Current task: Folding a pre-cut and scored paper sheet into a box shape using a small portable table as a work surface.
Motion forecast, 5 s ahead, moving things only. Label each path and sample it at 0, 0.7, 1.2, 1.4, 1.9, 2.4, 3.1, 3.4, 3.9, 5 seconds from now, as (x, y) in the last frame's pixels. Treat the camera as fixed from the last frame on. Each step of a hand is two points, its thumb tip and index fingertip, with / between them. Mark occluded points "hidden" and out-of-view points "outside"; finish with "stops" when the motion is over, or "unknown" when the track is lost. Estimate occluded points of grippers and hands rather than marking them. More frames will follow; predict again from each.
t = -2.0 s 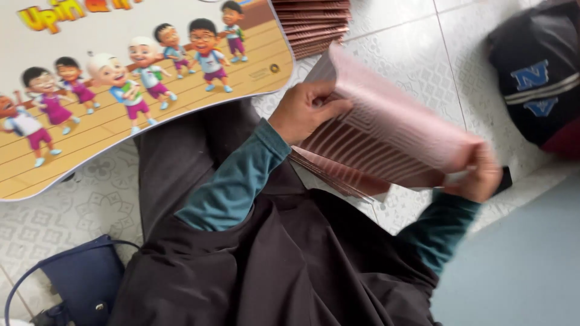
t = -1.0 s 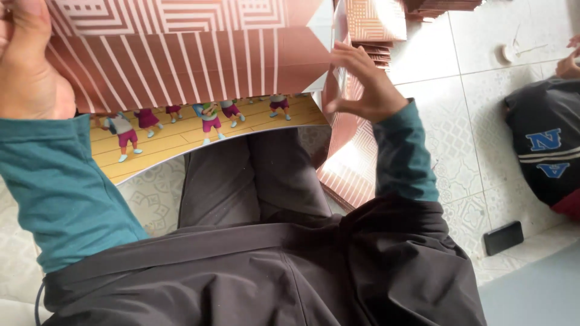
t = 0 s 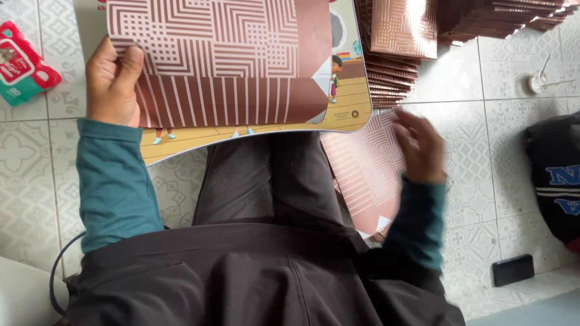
rose-gold patterned paper box sheet: (217, 50) (225, 35) (232, 59) (234, 66) (235, 69) (236, 70) (229, 69) (228, 72) (233, 70) (226, 69)
left hand: (138, 46)/(141, 36) (147, 78)/(150, 80) (225, 109)/(212, 78) (227, 112)/(215, 82) (224, 118)/(218, 85) (205, 125)/(204, 98) (175, 125)/(184, 128) (188, 140)/(186, 137) (202, 150)/(195, 127) (235, 153)/(217, 123)
right hand: (396, 129)/(399, 112) (322, 57)/(337, 42) (308, 83)/(308, 69) (269, 112)/(261, 106) (242, 131)/(241, 121) (236, 140)/(236, 118) (232, 138)/(223, 119) (221, 147)/(215, 124) (225, 140)/(217, 122) (292, 129)/(290, 118)

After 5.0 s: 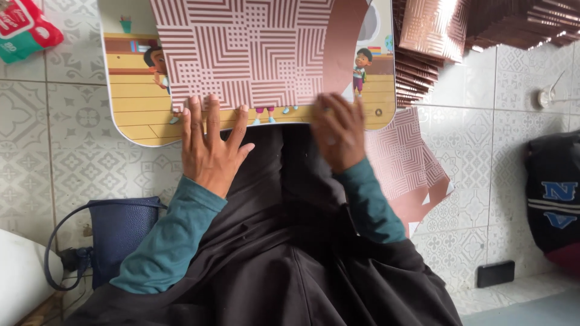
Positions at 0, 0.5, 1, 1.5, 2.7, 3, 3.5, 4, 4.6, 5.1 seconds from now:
left hand: (252, 138)/(239, 105) (265, 119)/(251, 103) (281, 101)/(296, 64) (273, 108)/(297, 87) (286, 105)/(297, 80) (285, 104)/(298, 77) (287, 106)/(300, 83) (269, 106)/(306, 104) (290, 111)/(303, 91) (288, 103)/(301, 81)
right hand: (312, 119)/(312, 108) (360, 83)/(373, 62) (356, 69)/(362, 70) (346, 74)/(356, 44) (291, 130)/(295, 106) (289, 131)/(296, 105) (312, 126)/(328, 99) (318, 125)/(329, 105) (297, 128)/(310, 105) (329, 121)/(332, 100)

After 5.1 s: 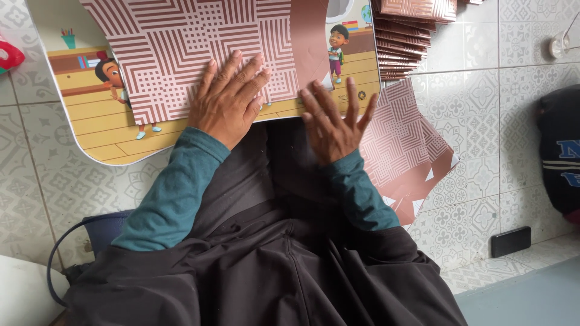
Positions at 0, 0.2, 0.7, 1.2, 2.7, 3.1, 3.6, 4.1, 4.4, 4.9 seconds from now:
rose-gold patterned paper box sheet: (216, 50) (216, 50) (223, 51) (219, 54) (190, 63) (188, 60) (190, 56) (184, 52) (193, 57) (198, 54)
left hand: (258, 97)/(268, 72) (254, 96)/(263, 68) (149, 115)/(157, 84) (150, 115)/(160, 90) (232, 106)/(220, 69) (225, 116)/(215, 85) (218, 113)/(211, 78) (218, 116)/(207, 83) (219, 112)/(209, 75) (223, 118)/(212, 77)
right hand: (304, 112)/(305, 88) (327, 106)/(324, 86) (302, 104)/(304, 93) (169, 138)/(166, 122) (228, 150)/(221, 139) (199, 99)/(188, 77) outside unknown

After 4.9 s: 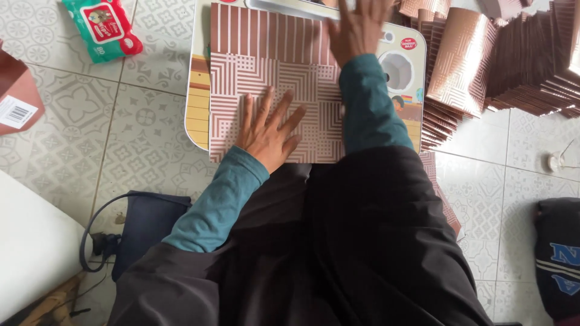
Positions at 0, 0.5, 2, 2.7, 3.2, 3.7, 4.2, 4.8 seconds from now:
rose-gold patterned paper box sheet: (292, 86) (309, 69) (321, 72) (312, 73) (314, 82) stops
left hand: (300, 137)/(305, 105) (245, 110)/(191, 83) (285, 94)/(277, 65) (285, 95)/(278, 69) (280, 109)/(277, 74) (281, 118)/(277, 77) (283, 123)/(270, 84) (274, 94)/(274, 82)
right hand: (331, 20)/outside (415, 16)/(410, 23) (332, 52)/(334, 17) (277, 36)/(272, 11) (271, 38)/(268, 15) unknown

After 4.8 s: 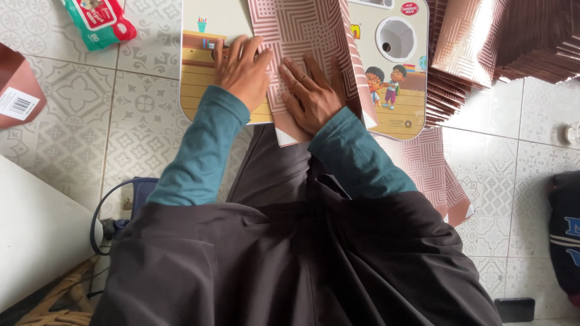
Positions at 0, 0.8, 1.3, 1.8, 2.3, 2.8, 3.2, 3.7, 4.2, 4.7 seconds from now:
rose-gold patterned paper box sheet: (310, 59) (314, 57) (315, 50) (305, 50) (307, 55) (311, 58) (313, 58) (314, 62) (312, 62) (454, 267)
left hand: (266, 71)/(266, 58) (307, 44)/(303, 13) (324, 44)/(316, 12) (325, 42)/(322, 11) (320, 47)/(321, 12) (320, 46)/(315, 13) (322, 46)/(316, 12) (328, 44)/(338, 15) (326, 55)/(329, 28) outside/(438, 288)
right hand: (285, 95)/(280, 68) (301, 131)/(300, 122) (306, 132)/(307, 139) (329, 60)/(326, 38) (327, 50)/(329, 27) (325, 22)/outside (327, 19)/outside (344, 102)/(343, 84) (357, 125)/(354, 121) (562, 186)/(533, 194)

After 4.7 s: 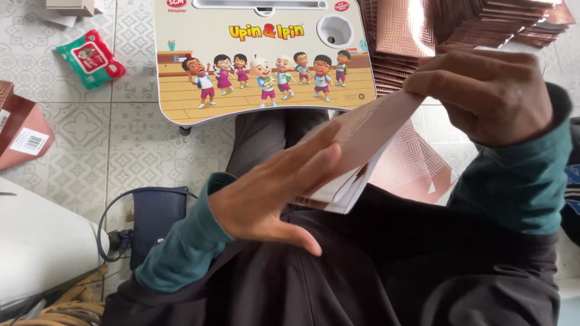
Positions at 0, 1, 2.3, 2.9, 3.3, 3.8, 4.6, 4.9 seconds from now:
rose-gold patterned paper box sheet: (358, 149) (343, 122) (323, 126) (336, 131) (334, 129) (332, 124) (331, 108) (338, 104)
left hand: (315, 250)/(335, 154) (310, 172)/(303, 146) (306, 195)/(307, 136) (307, 172)/(315, 144) (302, 164)/(308, 147) (307, 155)/(302, 156) (321, 138)/(306, 146) (326, 131)/(324, 134)
right hand: (422, 73)/(407, 86) (333, 165)/(344, 158) (334, 167)/(337, 135) (332, 174)/(338, 150) (326, 171)/(327, 152) (320, 167)/(321, 156) (323, 147)/(324, 146) (348, 139)/(339, 144)

